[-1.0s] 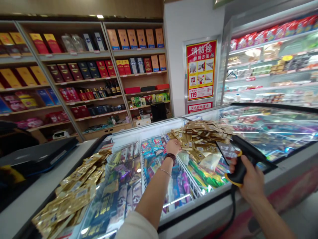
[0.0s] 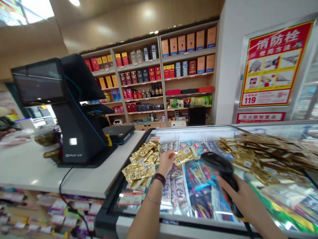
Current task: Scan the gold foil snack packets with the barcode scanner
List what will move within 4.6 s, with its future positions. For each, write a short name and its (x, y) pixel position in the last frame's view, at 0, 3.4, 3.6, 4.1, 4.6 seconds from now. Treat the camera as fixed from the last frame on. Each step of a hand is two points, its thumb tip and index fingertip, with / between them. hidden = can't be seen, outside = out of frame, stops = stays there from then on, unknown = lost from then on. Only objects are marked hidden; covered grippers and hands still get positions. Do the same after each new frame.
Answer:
black and yellow barcode scanner: (224, 173) outside outside outside (220, 179)
gold foil snack packet: hidden (223, 158) (227, 167) (198, 157) (184, 150)
left hand: (174, 156)/(179, 154) (216, 157)/(216, 155) (220, 165)/(219, 160) (191, 158)/(198, 155) (178, 150)/(180, 148)
right hand: (216, 175)/(223, 188) outside outside (303, 183)/(305, 185) (214, 185)/(223, 196)

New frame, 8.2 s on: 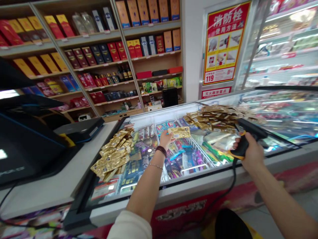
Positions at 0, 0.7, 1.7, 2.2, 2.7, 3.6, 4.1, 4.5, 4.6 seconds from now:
black and yellow barcode scanner: (245, 137) (177, 142) hidden hidden hidden (255, 134) (253, 135) (208, 141) (195, 141)
gold foil snack packet: (179, 133) (162, 125) (153, 127) (116, 144) hidden hidden hidden hidden hidden
gold foil snack packet: hidden hidden hidden hidden hidden hidden (184, 128) (165, 130) (162, 127)
left hand: (175, 131)/(174, 132) (155, 127)/(156, 127) (148, 127)/(148, 126) (103, 151)/(101, 144) (116, 143)/(115, 136) (203, 122)/(197, 117) (180, 128)/(176, 129) (161, 130)/(159, 131) (158, 129)/(157, 130)
right hand: (240, 129)/(240, 134) (171, 146)/(177, 151) unknown

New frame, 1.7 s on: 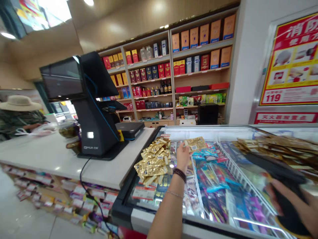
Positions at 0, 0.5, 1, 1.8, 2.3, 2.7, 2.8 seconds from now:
black and yellow barcode scanner: hidden hidden hidden outside outside (299, 194) (272, 186)
gold foil snack packet: (195, 144) (155, 150) hidden hidden hidden hidden hidden
gold foil snack packet: hidden hidden hidden hidden (235, 157) (212, 152) (208, 148)
left hand: (190, 143)/(189, 142) (145, 153)/(144, 146) (157, 149)/(156, 143) (269, 157)/(257, 147) (229, 155)/(224, 154) (206, 151)/(202, 151) (203, 149)/(199, 149)

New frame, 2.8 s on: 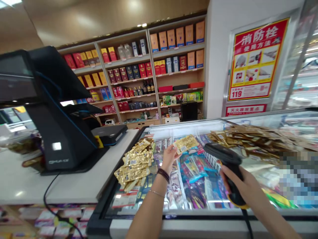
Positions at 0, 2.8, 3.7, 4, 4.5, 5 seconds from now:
black and yellow barcode scanner: (231, 169) outside outside outside (235, 166) (207, 161)
black smartphone: hidden (310, 170) outside outside hidden hidden
gold foil snack packet: hidden hidden hidden (211, 144) (185, 146) (182, 144)
left hand: (181, 145)/(179, 145) (189, 144)/(192, 139) unknown
right hand: (218, 165)/(222, 176) outside outside outside (223, 161)/(226, 167) (198, 164)/(203, 171)

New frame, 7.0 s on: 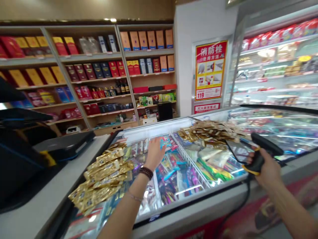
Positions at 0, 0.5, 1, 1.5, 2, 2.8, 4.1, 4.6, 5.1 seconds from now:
black and yellow barcode scanner: hidden (262, 152) (262, 152) (240, 155) (178, 156) (171, 159) hidden (255, 147) hidden
black smartphone: hidden (245, 151) (243, 151) (230, 147) hidden hidden hidden (237, 150) hidden
gold foil snack packet: hidden hidden (194, 148) (162, 151) (157, 146) (155, 143) (102, 167) hidden hidden
left hand: (163, 145)/(164, 140) (212, 144)/(204, 138) (192, 151)/(187, 148) (159, 146)/(155, 151) (149, 142)/(150, 144) (144, 143)/(147, 141) (93, 171)/(91, 164) (104, 160)/(103, 155) (152, 146)/(151, 142)

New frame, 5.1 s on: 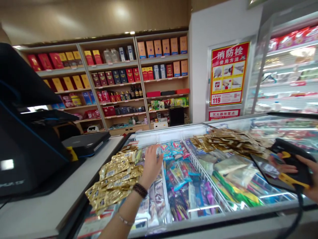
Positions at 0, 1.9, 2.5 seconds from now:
gold foil snack packet: hidden (174, 149) (164, 153)
left hand: (164, 152)/(164, 148) (172, 150)/(171, 151) (158, 156)/(160, 153)

